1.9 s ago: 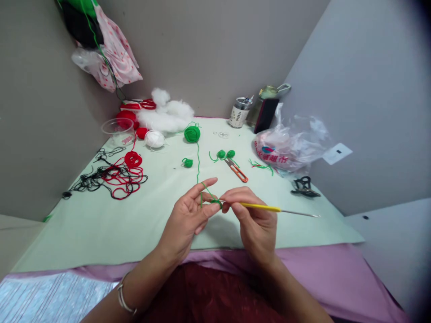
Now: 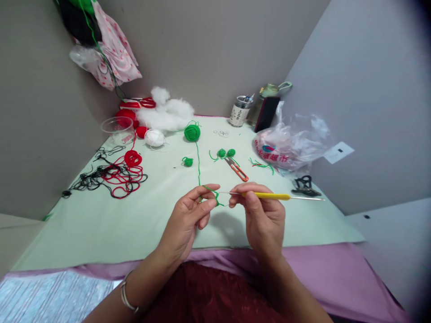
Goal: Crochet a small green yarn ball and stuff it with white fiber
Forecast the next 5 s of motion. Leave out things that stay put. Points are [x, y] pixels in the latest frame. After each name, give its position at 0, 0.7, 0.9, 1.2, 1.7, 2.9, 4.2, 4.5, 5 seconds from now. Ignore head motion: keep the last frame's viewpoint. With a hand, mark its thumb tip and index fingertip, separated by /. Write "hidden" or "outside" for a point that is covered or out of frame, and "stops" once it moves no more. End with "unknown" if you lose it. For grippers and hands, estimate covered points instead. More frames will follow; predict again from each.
yellow-handled crochet hook: [272, 196] [273, 204] [271, 205] [259, 219] [259, 200] [242, 248] [264, 198] [261, 189] [263, 195]
left hand: [220, 197]/[220, 186] [220, 199]/[220, 192] [222, 200]/[221, 194] [226, 203]/[215, 177] [226, 203]/[222, 182] [222, 201]/[219, 183] [222, 202]/[224, 185] [223, 205]/[225, 188] [223, 202]/[224, 189]
right hand: [246, 191]/[238, 191] [243, 198]/[233, 199] [241, 199]/[231, 200] [226, 207]/[217, 204] [231, 195]/[223, 196] [223, 216]/[213, 209] [240, 195]/[231, 196] [246, 189]/[237, 196] [240, 194]/[231, 195]

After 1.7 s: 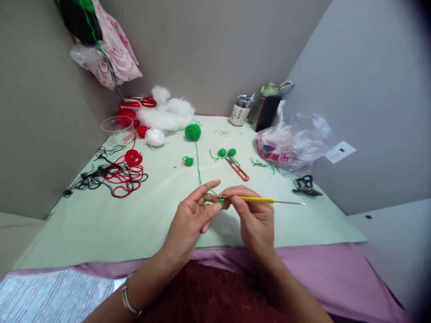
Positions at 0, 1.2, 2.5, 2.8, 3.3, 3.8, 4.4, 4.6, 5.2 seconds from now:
yellow-handled crochet hook: [259, 200] [242, 248] [264, 198] [261, 189] [263, 195] [271, 216] [252, 235] [263, 215] [266, 194]
small green crochet piece: [222, 203] [218, 202] [218, 204] [218, 207] [220, 204] [212, 204] [215, 205] stops
left hand: [226, 203]/[221, 181] [221, 201]/[219, 182] [221, 201]/[224, 185] [223, 205]/[225, 188] [223, 202]/[224, 188] [217, 204]/[218, 189] [224, 206]/[214, 180] [223, 203]/[218, 183] [221, 202]/[219, 186]
right hand: [231, 194]/[223, 196] [223, 215]/[213, 208] [239, 195]/[230, 196] [246, 188]/[237, 196] [240, 194]/[231, 195] [237, 209]/[225, 206] [226, 212]/[215, 206] [232, 203]/[222, 201] [243, 193]/[231, 196]

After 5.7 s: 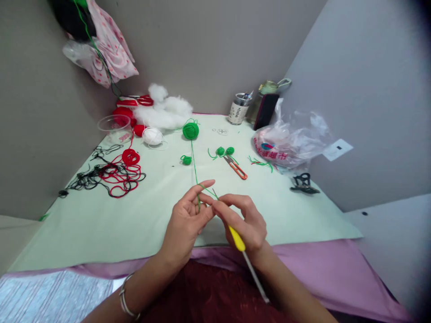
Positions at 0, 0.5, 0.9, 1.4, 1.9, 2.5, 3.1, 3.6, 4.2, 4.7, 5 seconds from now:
yellow-handled crochet hook: [238, 240] [260, 210] [258, 198] [253, 198] [266, 195] [272, 201] [269, 202] [260, 191] [258, 236] [258, 201] [252, 219]
small green crochet piece: [218, 201] [219, 201] [214, 200] [218, 204] [214, 203] [211, 199] [209, 196] [218, 202] [212, 204] [215, 202] [217, 203]
left hand: [220, 201]/[214, 181] [221, 199]/[218, 182] [217, 197]/[215, 180] [223, 202]/[222, 185] [216, 201]/[216, 184] [216, 198]/[215, 182] [213, 194]/[213, 181] [221, 201]/[219, 184] [219, 204]/[212, 182] [221, 202]/[217, 182] [217, 198]/[219, 184]
right hand: [221, 212]/[210, 207] [226, 202]/[217, 199] [233, 193]/[224, 196] [228, 195]/[218, 195] [239, 194]/[228, 197] [243, 196]/[230, 196] [239, 195]/[227, 195] [238, 191]/[228, 195] [225, 213]/[213, 208] [231, 195]/[221, 196] [226, 202]/[217, 198]

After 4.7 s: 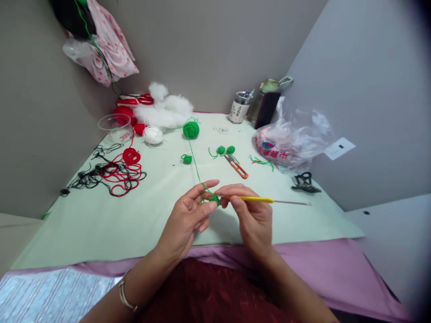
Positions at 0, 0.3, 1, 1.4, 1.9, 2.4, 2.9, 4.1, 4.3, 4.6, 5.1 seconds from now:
yellow-handled crochet hook: [259, 199] [253, 218] [266, 198] [242, 232] [241, 230] [262, 191] [258, 223] [261, 187] [264, 190] [253, 235] [259, 196]
right hand: [232, 194]/[221, 195] [226, 201]/[217, 196] [237, 196]/[225, 197] [223, 206]/[211, 200] [223, 205]/[213, 200] [238, 189]/[227, 192] [225, 209]/[214, 204] [240, 187]/[229, 190] [240, 190]/[228, 195] [224, 212]/[214, 205] [234, 192]/[224, 195]

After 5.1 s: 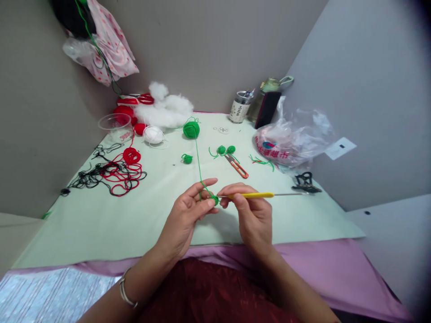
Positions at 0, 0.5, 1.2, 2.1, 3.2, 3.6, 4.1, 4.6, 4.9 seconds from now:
yellow-handled crochet hook: [259, 196] [260, 202] [259, 189] [272, 201] [265, 193] [263, 214] [240, 234] [261, 189] [266, 206]
right hand: [234, 192]/[224, 195] [232, 195]/[222, 196] [236, 188]/[225, 191] [242, 195]/[230, 194] [239, 191]/[227, 195] [231, 201]/[220, 197] [224, 205]/[213, 202] [239, 188]/[228, 192] [234, 201]/[222, 199]

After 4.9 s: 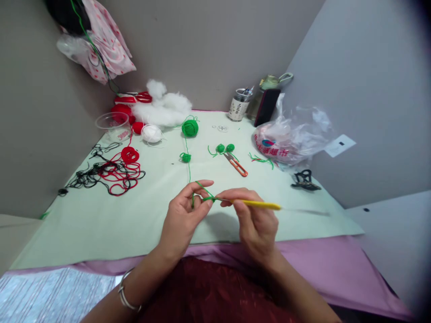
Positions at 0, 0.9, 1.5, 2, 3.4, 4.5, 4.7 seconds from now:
yellow-handled crochet hook: [265, 205] [251, 227] [257, 213] [260, 192] [267, 190] [239, 239] [275, 204]
right hand: [233, 199]/[221, 197] [223, 211]/[211, 204] [225, 202]/[214, 198] [234, 189]/[226, 190] [242, 191]/[230, 195] [223, 210]/[211, 203] [239, 195]/[228, 194]

